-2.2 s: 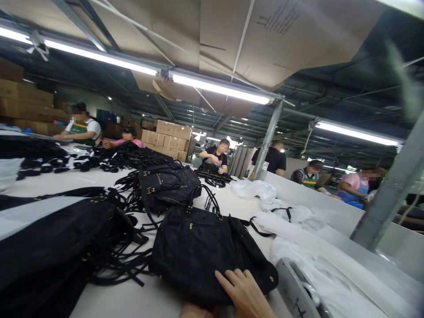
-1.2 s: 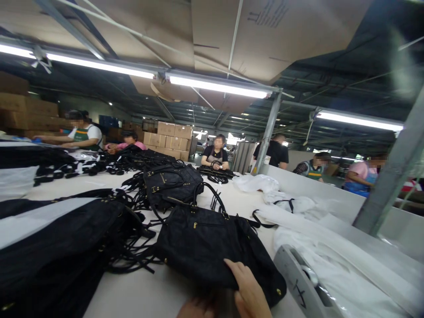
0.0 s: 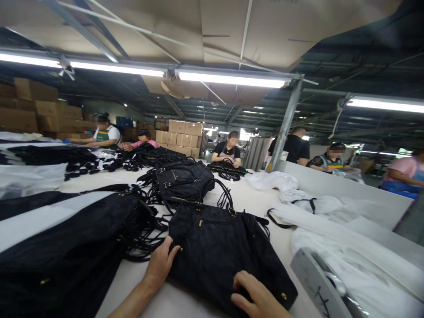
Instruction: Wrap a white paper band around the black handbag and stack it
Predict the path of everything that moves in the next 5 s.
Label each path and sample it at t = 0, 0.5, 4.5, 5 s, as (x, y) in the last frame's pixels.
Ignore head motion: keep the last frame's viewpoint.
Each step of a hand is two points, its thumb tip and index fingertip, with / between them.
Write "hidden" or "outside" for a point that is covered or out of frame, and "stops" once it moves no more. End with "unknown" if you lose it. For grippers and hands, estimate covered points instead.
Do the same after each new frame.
black handbag with gold fittings: (224, 253) (221, 251) (236, 260) (232, 258)
left hand: (176, 246)/(174, 248) (173, 238)/(171, 243) (200, 281)/(203, 289) (176, 246)/(175, 254)
right hand: (237, 295)/(237, 293) (259, 288)/(264, 272) (218, 283)/(222, 287) (218, 286)/(220, 290)

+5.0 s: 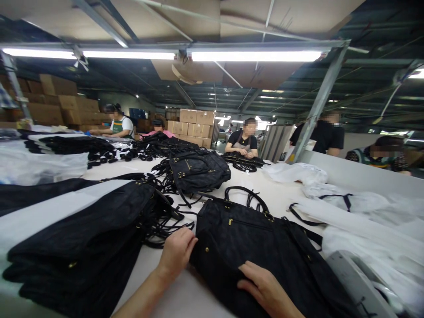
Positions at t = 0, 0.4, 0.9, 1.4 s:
left hand: (194, 237)/(194, 245) (163, 233)/(174, 228) (194, 238)/(197, 246) (182, 236)/(190, 233)

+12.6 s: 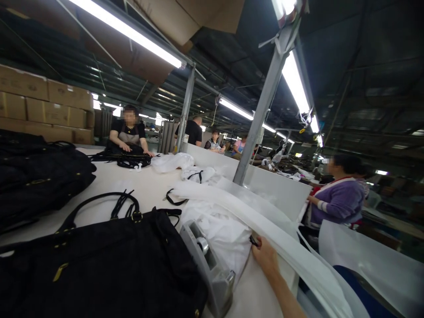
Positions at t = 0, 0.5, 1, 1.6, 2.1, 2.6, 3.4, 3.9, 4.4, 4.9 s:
black handbag with gold fittings: (106, 269) (106, 269) outside (94, 317) outside (96, 307) (85, 294) (86, 281) (95, 272) (96, 281)
right hand: (255, 243)/(254, 237) (258, 251)/(257, 247) outside outside outside outside outside/(110, 310) outside/(145, 269) outside/(106, 276) (98, 316)/outside

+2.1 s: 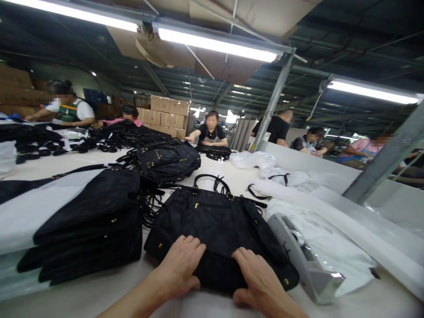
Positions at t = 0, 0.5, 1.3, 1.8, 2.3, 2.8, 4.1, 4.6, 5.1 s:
black handbag with gold fittings: (215, 238) (214, 231) (207, 222) (207, 216) (211, 214) (213, 218) (208, 215) stops
left hand: (200, 283)/(205, 252) (199, 256)/(203, 246) (212, 236)/(220, 221) (208, 225)/(213, 217) (207, 222)/(210, 221) (202, 255)/(215, 242) (202, 245)/(214, 233) (205, 247)/(218, 235) (208, 250)/(219, 235)
right hand: (241, 298)/(233, 261) (236, 264)/(236, 256) (228, 239)/(230, 233) (248, 252)/(247, 224) (226, 243)/(227, 215) (227, 231)/(226, 233) (271, 244)/(255, 233) (276, 249)/(254, 236) (280, 257)/(260, 244)

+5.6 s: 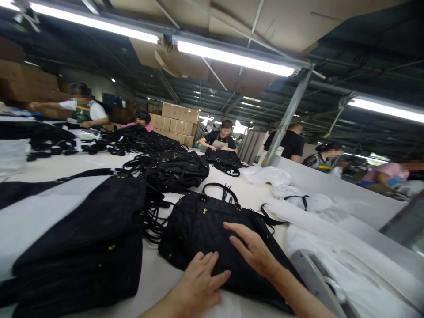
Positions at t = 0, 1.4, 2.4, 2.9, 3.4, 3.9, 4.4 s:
black handbag with gold fittings: (219, 247) (228, 251) (223, 237) (217, 232) (216, 223) (210, 223) (208, 222)
left hand: (225, 300)/(231, 273) (169, 265)/(180, 257) (211, 263)/(214, 245) (238, 243)/(237, 224) (238, 216)/(240, 209) (230, 210)/(225, 202) (230, 210)/(225, 202)
right hand: (229, 243)/(220, 233) (221, 288)/(209, 267) unknown

